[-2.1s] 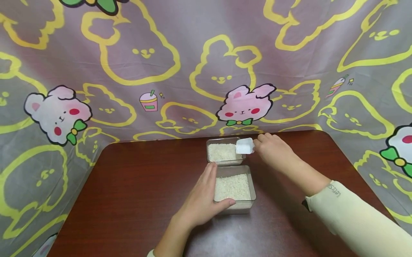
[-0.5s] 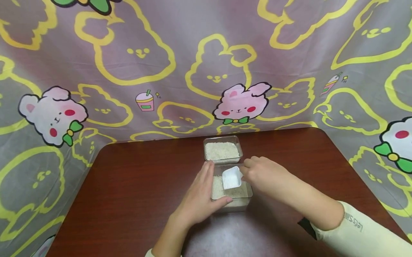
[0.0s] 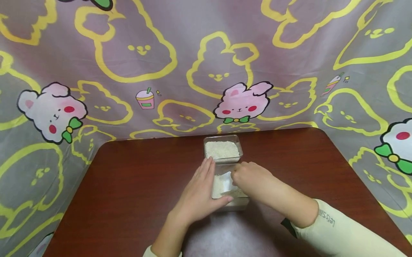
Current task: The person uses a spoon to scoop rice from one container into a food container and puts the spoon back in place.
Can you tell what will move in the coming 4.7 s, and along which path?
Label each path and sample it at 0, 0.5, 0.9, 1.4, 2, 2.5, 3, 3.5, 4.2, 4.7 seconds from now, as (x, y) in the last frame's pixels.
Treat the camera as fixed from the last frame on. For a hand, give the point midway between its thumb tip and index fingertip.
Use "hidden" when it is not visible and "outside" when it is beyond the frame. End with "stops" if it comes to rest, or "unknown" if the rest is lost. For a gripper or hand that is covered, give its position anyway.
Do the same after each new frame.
white plastic scoop: (225, 183) (222, 185) (220, 186) (227, 182) (235, 178) (240, 169) (243, 147) (236, 147) (236, 144) (234, 142)
right hand: (236, 183) (232, 186) (229, 187) (240, 187) (250, 181) (255, 173) (255, 152) (245, 150) (245, 145) (245, 143)

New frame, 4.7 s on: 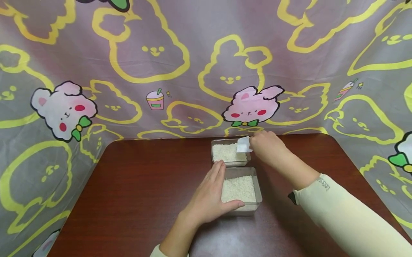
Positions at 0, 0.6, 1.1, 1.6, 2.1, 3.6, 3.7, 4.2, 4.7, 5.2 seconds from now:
white plastic scoop: (243, 145) (245, 147) (248, 147) (249, 149) (251, 150) (251, 178) (248, 179) (244, 184) (241, 189) (236, 186)
right hand: (254, 147) (256, 149) (261, 149) (261, 150) (263, 152) (267, 178) (263, 177) (255, 180) (251, 185) (246, 184)

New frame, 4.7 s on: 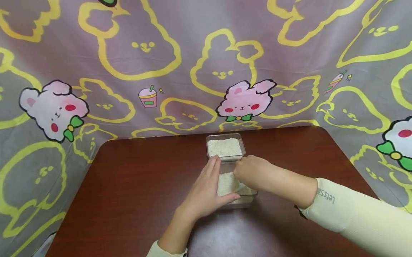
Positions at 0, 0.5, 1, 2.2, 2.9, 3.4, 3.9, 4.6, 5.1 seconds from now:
white plastic scoop: (236, 183) (231, 180) (231, 180) (246, 163) (240, 140) (232, 140) (235, 139) (249, 143) (239, 177)
right hand: (246, 179) (240, 179) (243, 177) (262, 167) (252, 143) (243, 137) (246, 136) (263, 147) (250, 171)

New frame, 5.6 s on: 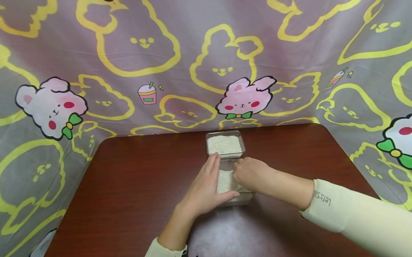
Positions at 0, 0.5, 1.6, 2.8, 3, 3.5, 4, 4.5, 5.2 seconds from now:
white plastic scoop: (234, 180) (232, 179) (227, 180) (234, 174) (235, 174) (238, 170) (244, 161) (244, 145) (240, 140)
right hand: (242, 178) (237, 179) (238, 180) (248, 175) (249, 175) (252, 171) (260, 163) (259, 148) (251, 142)

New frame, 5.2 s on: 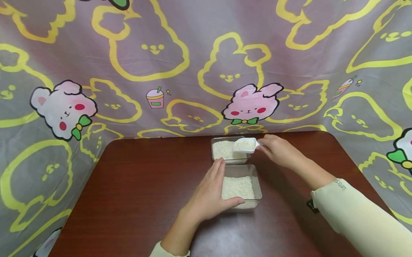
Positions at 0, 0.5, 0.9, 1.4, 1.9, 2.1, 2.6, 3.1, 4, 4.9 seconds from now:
white plastic scoop: (246, 146) (240, 146) (241, 144) (248, 144) (250, 142) (252, 141) (255, 145) (252, 169) hidden (238, 186)
right hand: (257, 147) (251, 147) (253, 145) (261, 140) (261, 142) (262, 144) (268, 150) (268, 172) (252, 186) (247, 186)

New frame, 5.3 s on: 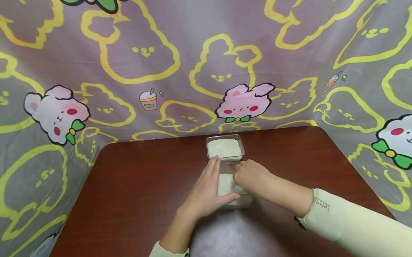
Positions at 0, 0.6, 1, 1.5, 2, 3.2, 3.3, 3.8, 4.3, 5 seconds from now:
white plastic scoop: (232, 182) (226, 178) (224, 178) (223, 179) (226, 181) (237, 175) (237, 174) (240, 171) (241, 167) (236, 143)
right hand: (242, 181) (238, 177) (233, 177) (230, 177) (235, 179) (251, 176) (252, 175) (254, 172) (257, 168) (249, 144)

